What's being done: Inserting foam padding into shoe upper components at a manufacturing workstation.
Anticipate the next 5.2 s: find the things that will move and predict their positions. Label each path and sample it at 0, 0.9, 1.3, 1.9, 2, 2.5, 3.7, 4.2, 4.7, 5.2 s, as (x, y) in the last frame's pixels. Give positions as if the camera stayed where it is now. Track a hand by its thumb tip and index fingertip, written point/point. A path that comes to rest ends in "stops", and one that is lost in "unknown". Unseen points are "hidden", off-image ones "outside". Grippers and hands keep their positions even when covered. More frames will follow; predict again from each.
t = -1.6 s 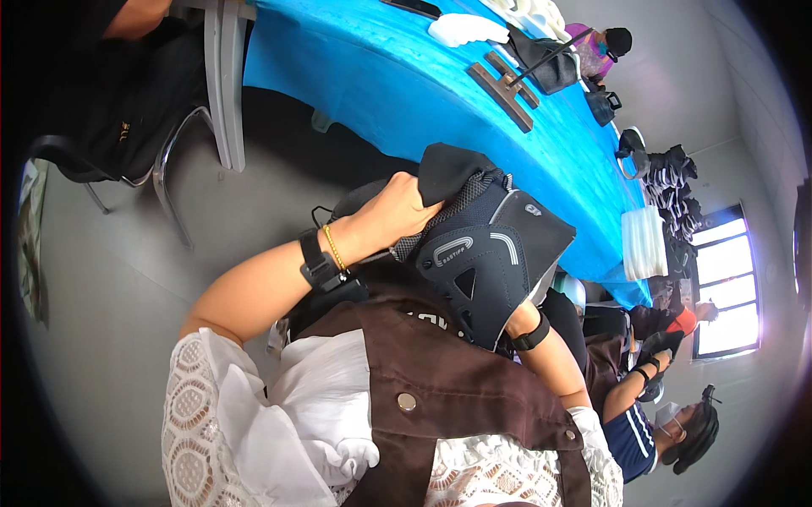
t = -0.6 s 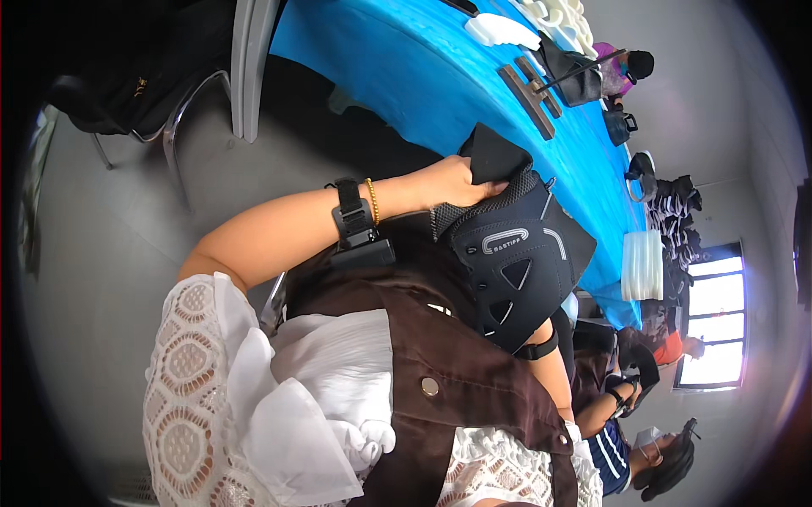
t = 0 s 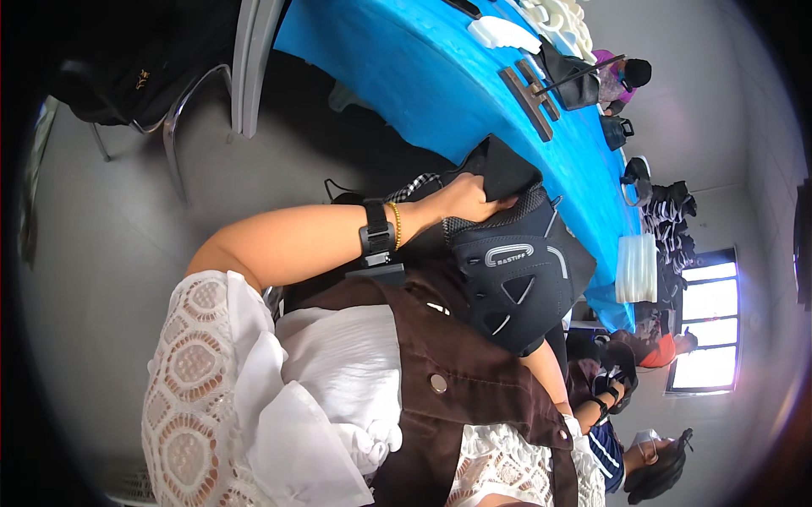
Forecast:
dark navy shoe upper with black mesh lining: (518, 253) (462, 222) (468, 221) (489, 228) (489, 229) (488, 238) (553, 255) (544, 253) (532, 250) (562, 256)
left hand: (513, 203)/(505, 193) (400, 134)/(428, 138) (473, 157)/(472, 161) (491, 170)/(486, 175) (502, 173)/(488, 182) (478, 182)/(458, 191) (590, 243)/(621, 230) (540, 225)/(568, 197) (516, 202)/(534, 201) (541, 236)/(562, 233)
right hand: (488, 278)/(482, 245) (470, 276)/(473, 237) (481, 267)/(477, 235) (500, 235)/(477, 213) (504, 227)/(478, 207) (497, 237)/(470, 220) (676, 252)/(669, 196) (593, 316)/(589, 266) (591, 280)/(597, 265) (584, 294)/(587, 277)

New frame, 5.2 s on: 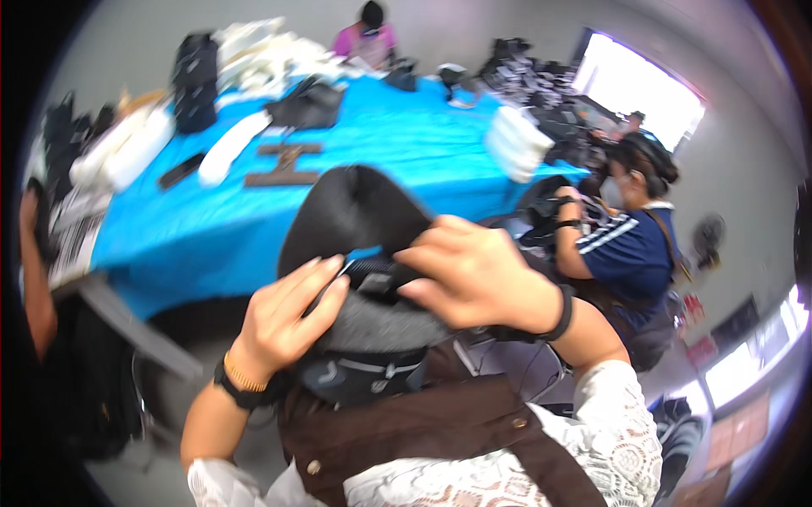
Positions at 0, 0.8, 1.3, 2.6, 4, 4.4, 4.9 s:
dark navy shoe upper with black mesh lining: (362, 292) (374, 224) (469, 89) (313, 76) (294, 84) (300, 91) (290, 89)
left hand: (332, 297)/(339, 280) (287, 313)/(275, 282) (273, 190)/(264, 187) (264, 88)/(292, 73) (236, 84)/(282, 75) (242, 88)/(275, 75) (250, 99)/(279, 81)
right hand: (414, 293)/(414, 268) (350, 282)/(358, 271) (518, 31)/(512, 17) (348, 51)/(339, 41) (342, 19)/(334, 29) (330, 50)/(331, 52) (328, 46)/(332, 42)

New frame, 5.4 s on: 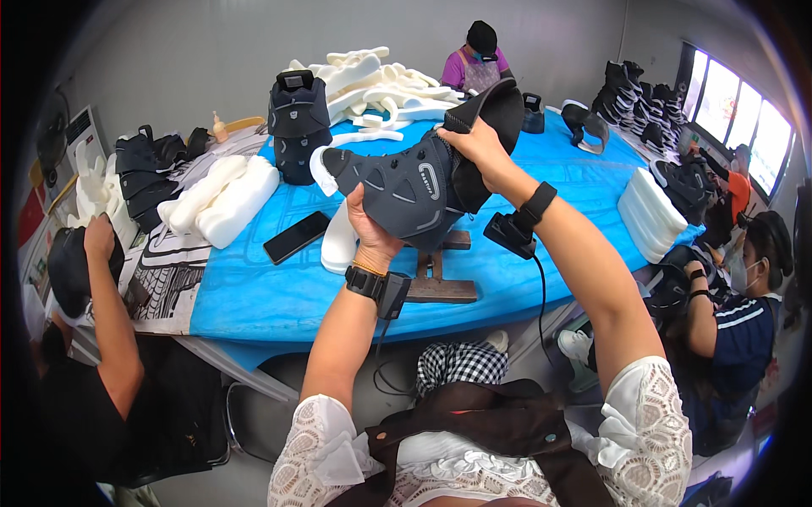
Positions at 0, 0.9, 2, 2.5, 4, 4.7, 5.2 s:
dark navy shoe upper with black mesh lining: (412, 184) (417, 187) (419, 183) (422, 187) (407, 177) (394, 177) (395, 190)
left hand: (359, 179)/(391, 158) (356, 190)/(388, 167) (363, 191)/(391, 167) (363, 187)/(395, 168) (412, 213)/(412, 217) (406, 219)/(408, 222) (424, 231)/(428, 230)
right hand: (446, 132)/(448, 112) (456, 157)/(451, 163) (458, 176)/(454, 170) (454, 195)/(448, 185) (491, 111)/(486, 118) (429, 99)/(418, 112) (433, 103)/(429, 117)

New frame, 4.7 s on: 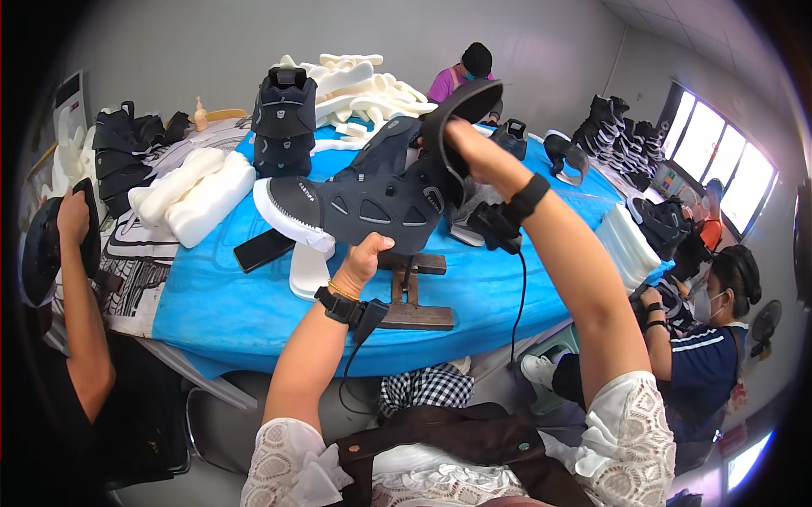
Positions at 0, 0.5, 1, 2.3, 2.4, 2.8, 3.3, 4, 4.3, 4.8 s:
dark navy shoe upper with black mesh lining: (381, 196) (380, 210) (384, 210) (378, 218) (383, 217) (382, 226) (411, 200) (426, 198) (428, 205) (442, 203)
left hand: (386, 239)/(388, 243) (404, 255)/(409, 254) (401, 260)/(421, 245) (420, 261)/(427, 241) (424, 263)/(431, 242) (414, 270)/(425, 254) (366, 205)/(394, 202) (363, 178)/(397, 174) (355, 174)/(398, 169) (394, 252)/(406, 223)
right hand: (430, 121)/(416, 133) (433, 126)/(426, 139) (437, 139)/(432, 142) (418, 134)/(413, 145) (418, 139)/(414, 149) (427, 149)/(418, 161) (465, 149)/(448, 159) (473, 160)/(475, 175) (482, 167)/(489, 188) (486, 136)/(484, 148)

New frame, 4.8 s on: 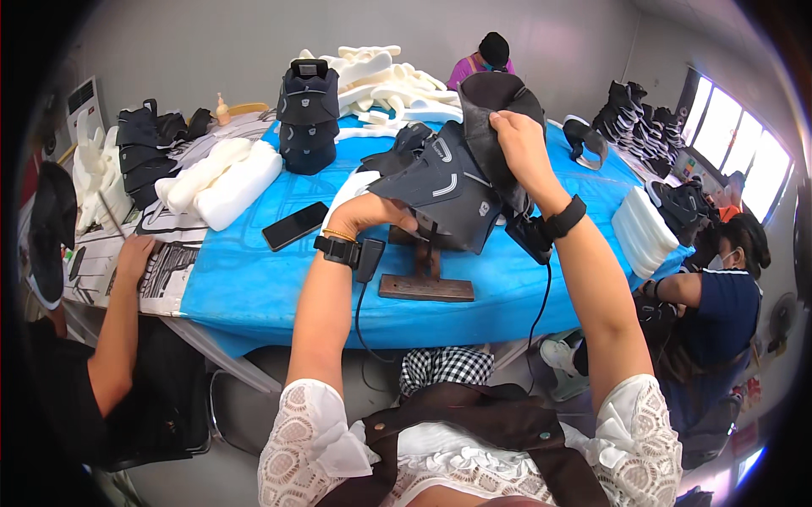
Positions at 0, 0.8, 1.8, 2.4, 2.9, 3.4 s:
dark navy shoe upper with black mesh lining: (457, 177) (447, 157) (432, 152) (426, 165) (417, 167) (410, 176)
left hand: (413, 227)/(424, 199) (427, 206)/(425, 180) (430, 160)/(432, 144) (401, 160)/(419, 149) (398, 166)/(422, 158) (393, 182)/(414, 166)
right hand: (495, 112)/(495, 124) (509, 105)/(506, 105) (496, 106)/(494, 129) (466, 115)/(463, 119) (458, 126)/(457, 131) (447, 132)/(450, 139)

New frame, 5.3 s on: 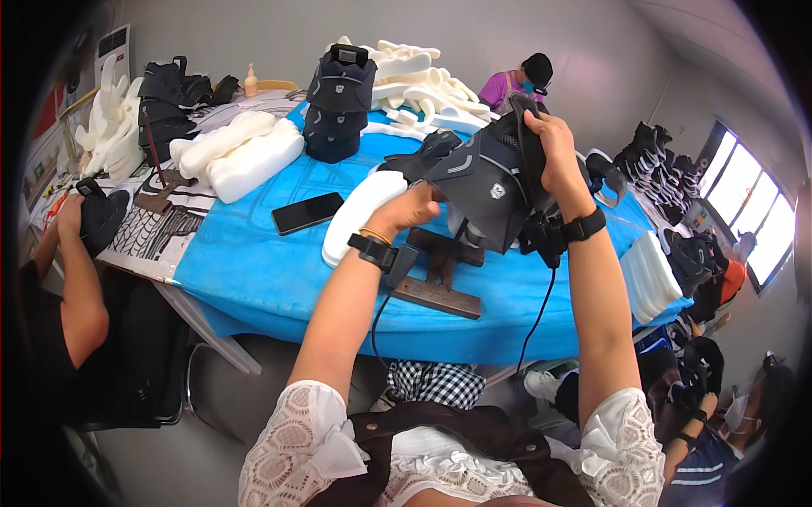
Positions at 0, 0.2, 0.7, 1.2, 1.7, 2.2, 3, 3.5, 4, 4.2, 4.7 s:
dark navy shoe upper with black mesh lining: (488, 177) (488, 172) (475, 180) (481, 182) (484, 189) (485, 190) (477, 190) (478, 187) (478, 195) stops
left hand: (428, 195)/(449, 179) (427, 185)/(468, 171) (424, 157)/(464, 163) (439, 172)/(467, 174) (437, 176)/(463, 179) (435, 171)/(462, 171) (431, 172)/(461, 171) (430, 180)/(460, 178) (431, 184)/(460, 182) (435, 186)/(464, 183) (440, 185)/(469, 184)
right hand: (515, 103)/(511, 117) (521, 101)/(521, 120) (499, 117)/(500, 127) (486, 120)/(499, 128) (472, 120)/(481, 120) (482, 133)/(476, 124) (481, 130)/(483, 133) (477, 132)/(482, 140) (475, 126)/(478, 139) (476, 132)/(480, 139) (486, 142)/(491, 142)

